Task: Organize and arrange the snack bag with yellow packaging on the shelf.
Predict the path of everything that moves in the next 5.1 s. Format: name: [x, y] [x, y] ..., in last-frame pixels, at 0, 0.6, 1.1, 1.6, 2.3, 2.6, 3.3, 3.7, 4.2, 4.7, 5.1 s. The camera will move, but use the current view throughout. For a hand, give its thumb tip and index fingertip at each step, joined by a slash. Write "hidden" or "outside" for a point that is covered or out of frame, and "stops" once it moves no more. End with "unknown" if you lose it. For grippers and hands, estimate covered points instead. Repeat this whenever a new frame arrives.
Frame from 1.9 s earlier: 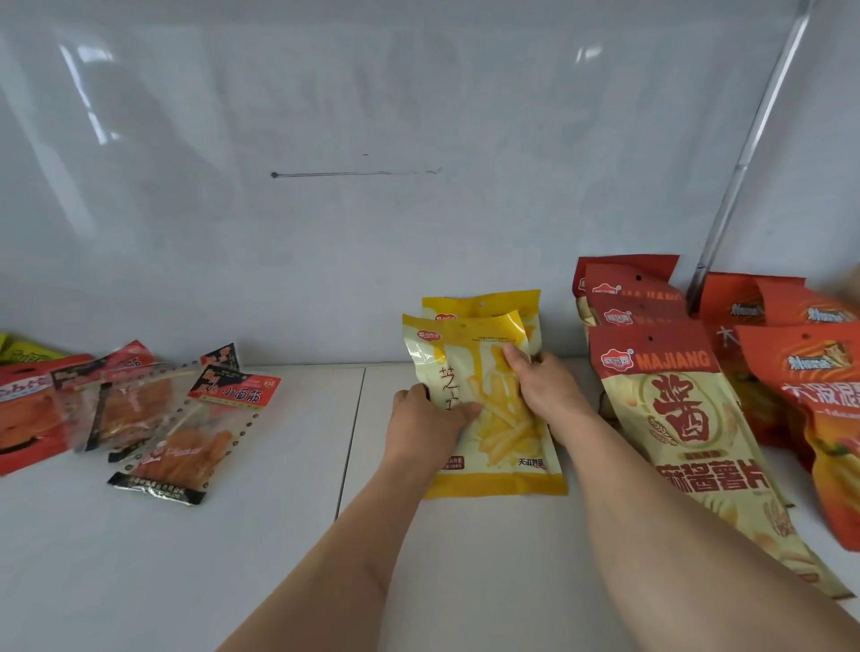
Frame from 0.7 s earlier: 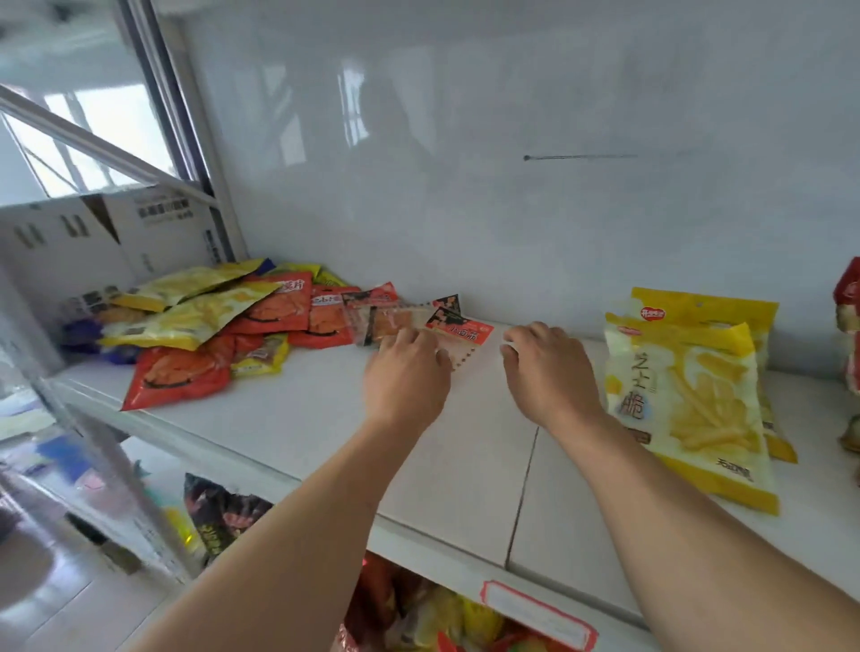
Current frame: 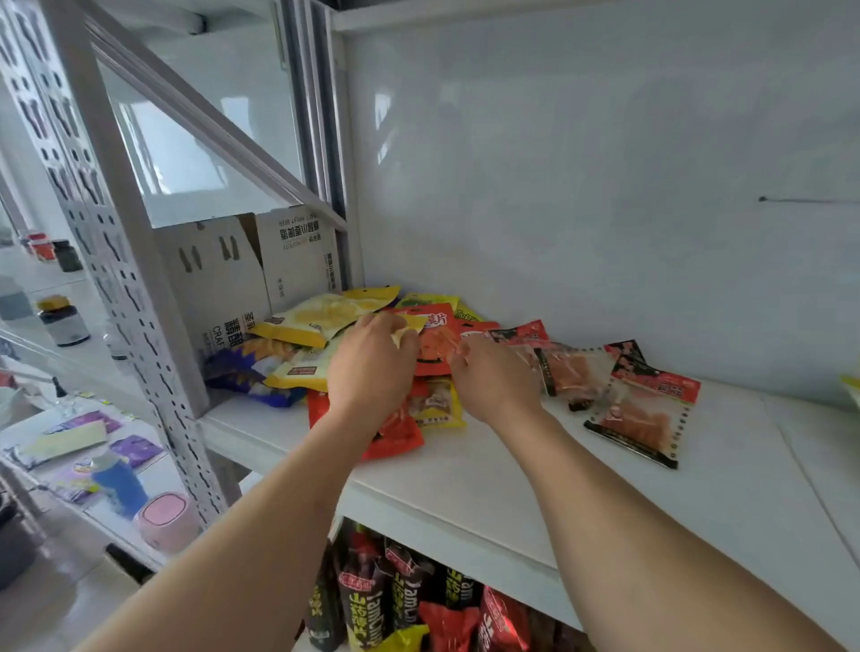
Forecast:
yellow cheese crisps bag: [327, 315] [336, 313] [357, 304] [441, 324] [448, 326] [485, 325] [801, 451] outside outside outside outside
yellow cheese crisps bag: [316, 363] [316, 363] [316, 363] [348, 371] [348, 372] [364, 376] [625, 516] [751, 518] outside outside outside
left hand: [408, 325]/[403, 320] [303, 285]/[289, 279] [305, 294]/[302, 288] [370, 338]/[345, 326] [375, 354]/[359, 335] [391, 361]/[391, 350] [617, 492]/[613, 483] [729, 493]/[730, 464] [828, 491]/[797, 467] outside outside
right hand: [455, 349]/[462, 355] [355, 293]/[361, 317] [345, 300]/[368, 307] [447, 309]/[454, 326] [436, 338]/[446, 341] [480, 332]/[490, 334] [835, 456]/[840, 462] outside outside outside outside

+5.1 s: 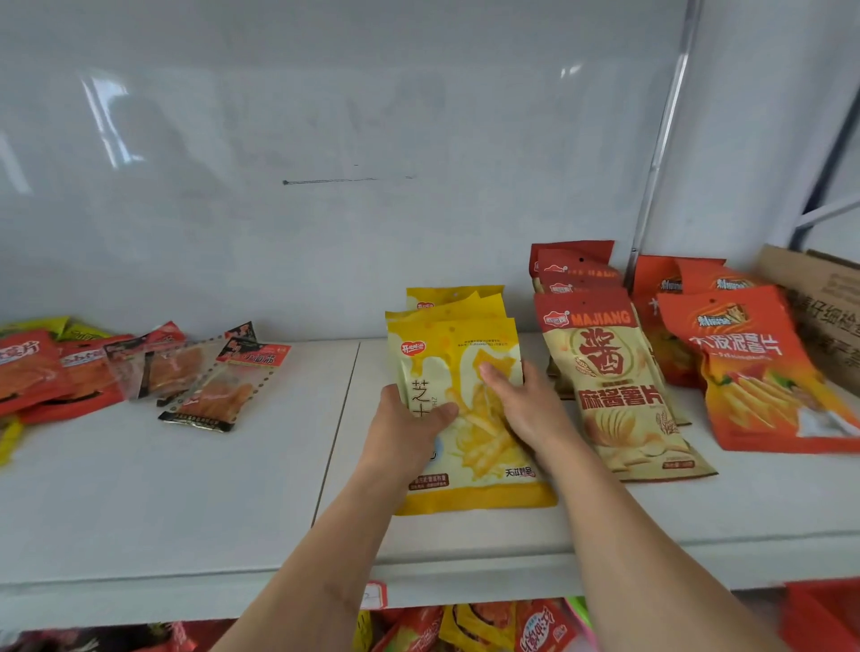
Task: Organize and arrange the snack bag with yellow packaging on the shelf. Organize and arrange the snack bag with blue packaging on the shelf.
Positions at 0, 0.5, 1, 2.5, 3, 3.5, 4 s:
left hand: [455, 399]/[425, 394] [460, 390]/[428, 387] [422, 373]/[395, 377] outside outside outside outside
right hand: [481, 357]/[490, 360] [478, 358]/[492, 362] [471, 355]/[517, 333] outside outside outside outside/[23, 344]

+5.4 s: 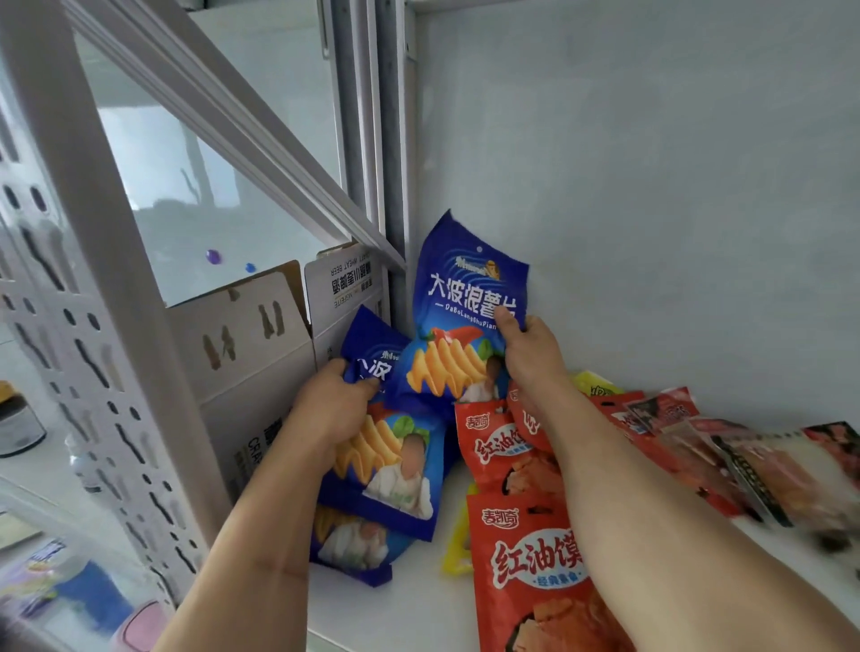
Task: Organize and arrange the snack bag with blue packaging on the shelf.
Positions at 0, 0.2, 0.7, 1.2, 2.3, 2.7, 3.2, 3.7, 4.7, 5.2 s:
blue wavy chips bag: [464, 316] [490, 282] [571, 291] [710, 382] outside outside outside outside stops
blue wavy chips bag: [383, 437] [399, 412] [420, 351] [572, 441] outside outside outside outside outside outside
clear snack packet with red and black top: outside outside outside outside outside outside outside [805, 510] [805, 595] [805, 595]
clear snack packet with red and black top: [793, 477] [793, 477] [793, 477] [793, 477] [793, 477] [793, 477] [793, 477] [841, 460] [742, 466] [742, 466]
left hand: [374, 373]/[368, 371] [378, 361]/[360, 353] [387, 325]/[374, 310] [525, 385]/[509, 376] outside outside outside outside outside outside/[854, 491]
right hand: [499, 304]/[498, 323] [526, 281]/[524, 295] [617, 269]/[616, 294] [783, 358]/[773, 388] outside outside outside outside outside outside

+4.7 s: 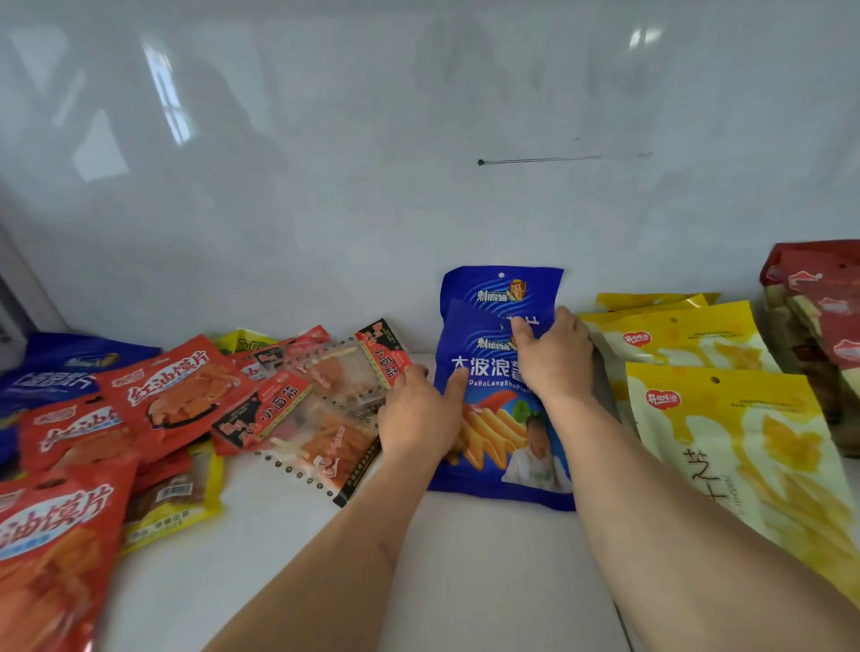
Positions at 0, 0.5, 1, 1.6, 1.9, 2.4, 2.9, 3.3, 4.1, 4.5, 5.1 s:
blue wavy chips bag: [504, 406] [489, 310] stops
blue wavy chips bag: [81, 363] [81, 363] [81, 363] [81, 363] [55, 369] [52, 356] [54, 313] [22, 295] [232, 275] [473, 417] [527, 409]
blue wavy chips bag: [27, 403] [27, 403] [27, 403] [27, 403] outside outside outside outside outside [275, 489] [461, 516]
left hand: [462, 364]/[424, 366] [396, 378]/[388, 386] [191, 379]/[192, 387] outside outside outside outside outside outside [259, 412]/[233, 396] [443, 452]/[405, 440]
right hand: [514, 316]/[553, 313] [437, 351]/[442, 349] [255, 366]/[258, 358] [8, 360]/[35, 353] [59, 381]/[79, 380] [28, 351]/[65, 373] [38, 327]/[52, 347] [10, 313]/[20, 324] [228, 266]/[227, 291] [493, 366]/[496, 392] [574, 364]/[563, 398]

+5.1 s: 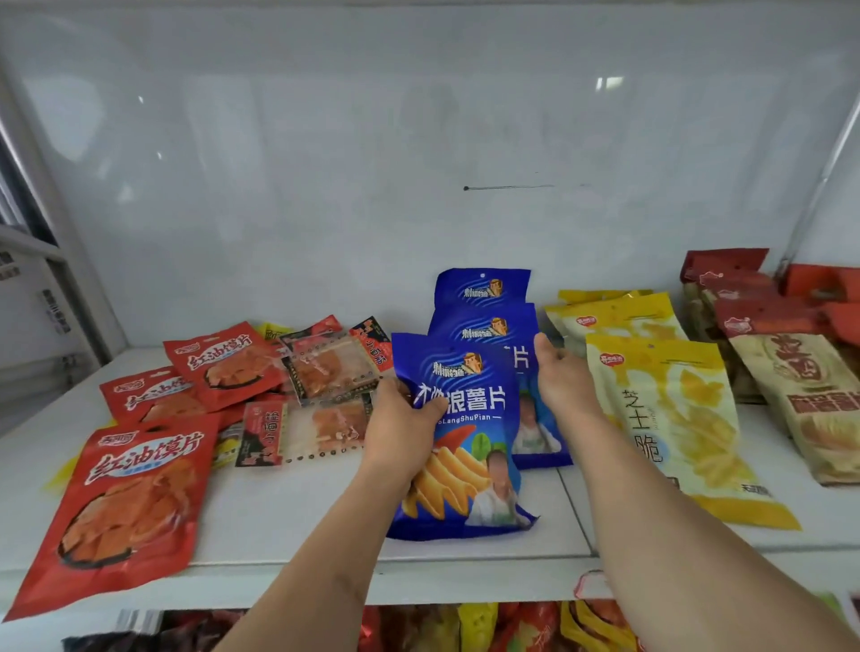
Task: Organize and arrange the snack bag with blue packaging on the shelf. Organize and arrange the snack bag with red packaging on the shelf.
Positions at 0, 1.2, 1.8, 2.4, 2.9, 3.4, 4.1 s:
blue wavy chips bag: [504, 370] [471, 318] stops
blue wavy chips bag: [457, 437] [493, 399] stops
red snack bag: [226, 364] [226, 364] [226, 364] [226, 364] [226, 364] [226, 364] [180, 350]
red snack bag: [128, 508] [128, 508] [128, 508] [128, 508] [128, 508] [128, 508] [86, 450]
clear snack packet with red and black top: [306, 430] [306, 430] [306, 430] [314, 428] [277, 412] [249, 448] [249, 448]
clear snack packet with red and black top: [336, 366] [336, 366] [336, 366] [305, 354] [257, 338] [226, 340] [226, 340]
left hand: [443, 392]/[415, 387] [477, 363]/[440, 361] [406, 385]/[385, 372] [311, 423]/[301, 417] [266, 378]/[262, 382] [199, 352]/[198, 343] [122, 413]/[32, 387]
right hand: [537, 333]/[531, 362] [498, 347]/[526, 345] [443, 326]/[482, 304] [323, 365]/[351, 349] [287, 352]/[313, 346] [228, 327]/[248, 316] [174, 355]/[223, 336]

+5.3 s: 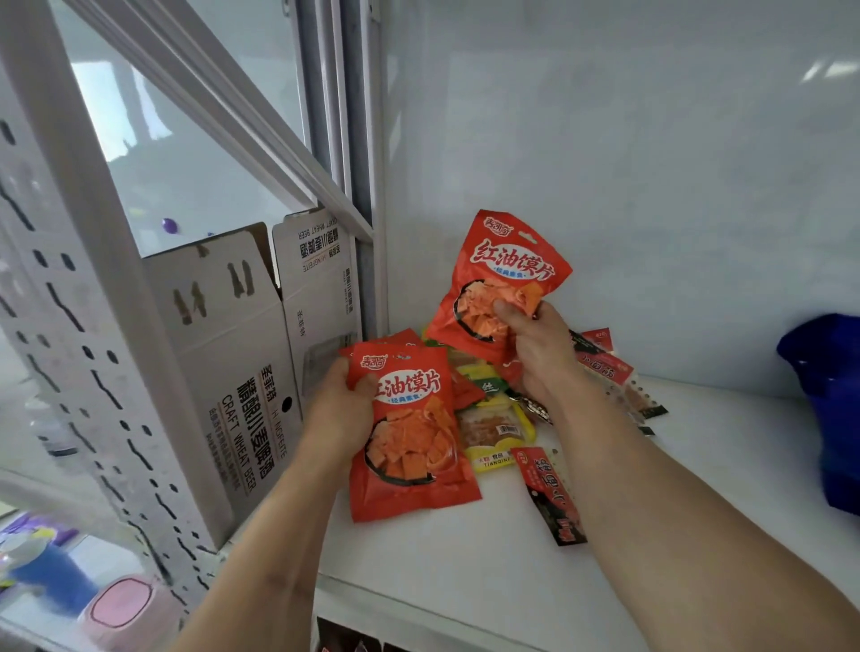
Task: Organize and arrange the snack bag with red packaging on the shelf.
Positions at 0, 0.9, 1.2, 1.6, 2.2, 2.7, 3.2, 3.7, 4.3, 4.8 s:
red snack bag: [497, 285] [732, 378] [712, 387] [714, 375] [699, 359] stops
red snack bag: [407, 430] [606, 424] [630, 421] [668, 414] [700, 437] [697, 426] [723, 431] stops
red snack bag: [450, 379] [450, 379] [450, 379] [450, 379] [450, 379] [450, 379] [450, 379] [430, 384] [443, 370] [428, 360]
red snack bag: hidden [518, 348] [518, 348] [518, 348] [518, 348] [518, 348] [518, 348] [518, 348] [513, 354] [495, 353]
left hand: [372, 370]/[374, 362] [588, 367]/[590, 365] [613, 362]/[614, 357] [650, 350]/[645, 346] [683, 384]/[666, 382] [674, 375]/[652, 353] [546, 346]/[536, 337] [431, 364]/[374, 352] [463, 362]/[393, 340] [441, 352]/[388, 324]
right hand: [485, 298]/[498, 296] [741, 382]/[757, 370] [724, 395]/[733, 386] [759, 364]/[747, 381] [735, 389]/[745, 383] [726, 362]/[742, 356] [582, 343]/[580, 332] [520, 368]/[520, 365] [505, 356]/[524, 339] [477, 361]/[530, 338]

